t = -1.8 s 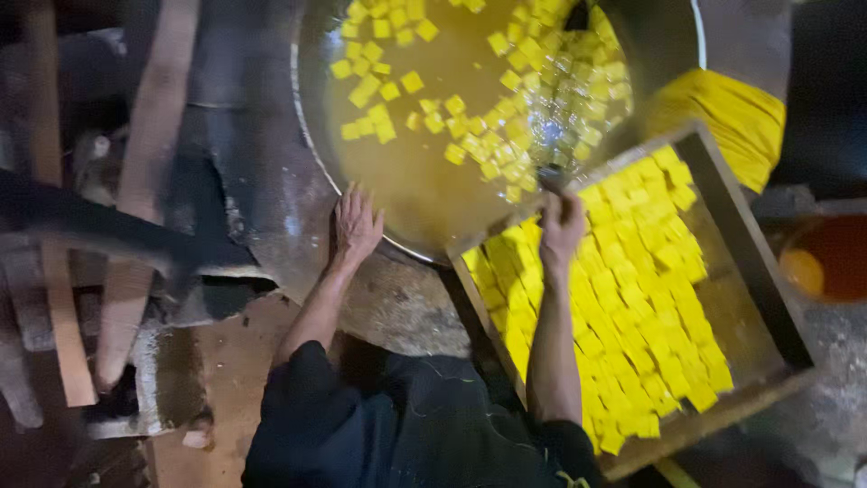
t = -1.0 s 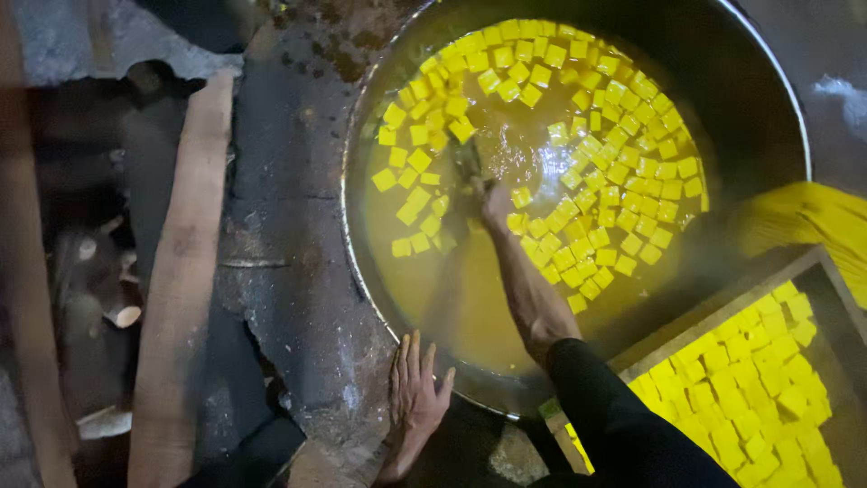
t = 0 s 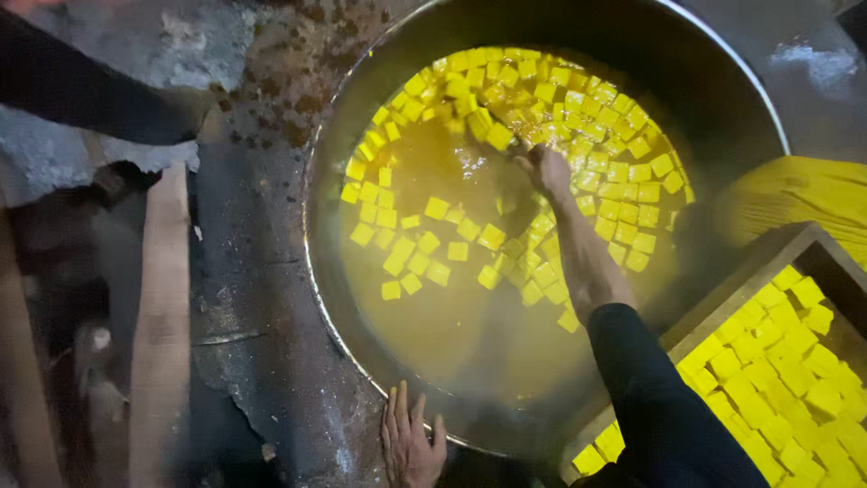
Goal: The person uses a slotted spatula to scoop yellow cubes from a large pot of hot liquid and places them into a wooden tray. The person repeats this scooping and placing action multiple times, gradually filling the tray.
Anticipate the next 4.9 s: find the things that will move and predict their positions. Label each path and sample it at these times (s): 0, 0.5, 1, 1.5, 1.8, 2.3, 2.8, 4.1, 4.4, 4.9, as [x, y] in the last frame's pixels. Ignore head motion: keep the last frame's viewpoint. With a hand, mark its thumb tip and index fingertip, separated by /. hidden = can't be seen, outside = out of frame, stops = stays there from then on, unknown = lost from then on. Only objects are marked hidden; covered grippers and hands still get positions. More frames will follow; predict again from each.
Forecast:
slotted metal spatula: [494, 133] [574, 180] outside outside outside outside outside [496, 258] [548, 236] [466, 193]
first scoop of yellow cubes: [481, 122] [561, 159] outside outside outside [864, 437] outside hidden hidden hidden
left hand: [436, 417]/[416, 394] [415, 400]/[400, 380] [439, 395]/[427, 377] [755, 424]/[771, 406] outside outside outside [443, 396]/[417, 368] [457, 415]/[429, 386] [449, 416]/[425, 391]
right hand: [507, 153]/[528, 151] [605, 254]/[608, 257] outside outside outside outside outside [530, 293]/[535, 299] [570, 259]/[593, 261] [494, 247]/[499, 257]

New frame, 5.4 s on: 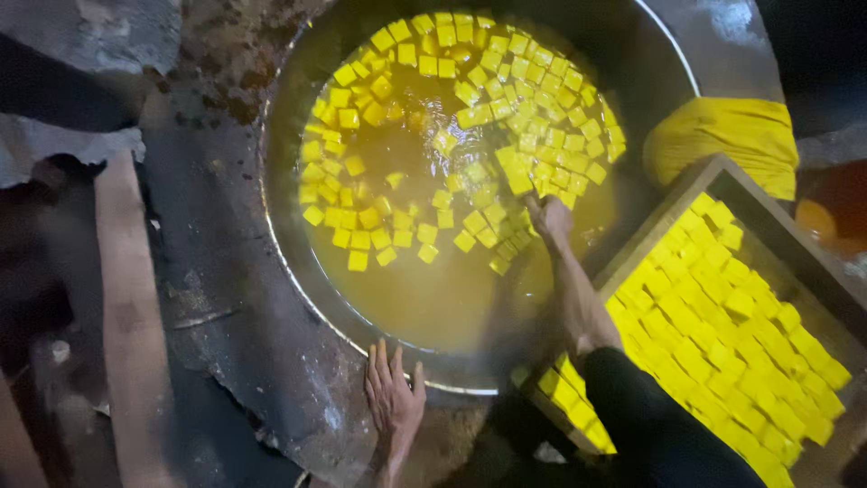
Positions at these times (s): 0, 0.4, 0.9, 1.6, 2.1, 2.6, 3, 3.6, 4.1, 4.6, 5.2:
slotted metal spatula: [516, 174] [454, 95] [649, 233] [741, 282] [727, 247] [761, 283] [523, 176] [415, 151] [461, 135] [495, 117] [650, 181]
second scoop of yellow cubes: [513, 167] [454, 82] [685, 244] [787, 299] [765, 286] [765, 286] hidden hidden hidden hidden hidden
third scoop of yellow cubes: hidden hidden hidden hidden hidden hidden hidden hidden [463, 134] [488, 107] [646, 172]
left hand: [418, 366]/[394, 347] [405, 371]/[384, 355] [385, 361]/[366, 346] [442, 358]/[432, 338] [422, 386]/[410, 371] [410, 385]/[396, 370] [408, 343]/[376, 324] [424, 368]/[395, 349] [422, 375]/[394, 354] [413, 375]/[384, 354] [394, 379]/[375, 360]
right hand: [523, 195]/[539, 205] [474, 136]/[475, 156] [685, 296]/[692, 293] [771, 341]/[785, 333] [753, 307]/[763, 301] [789, 347]/[807, 333] [552, 245]/[547, 255] [418, 162]/[435, 167] [481, 185]/[481, 197] [503, 144]/[517, 153] [688, 250]/[693, 250]

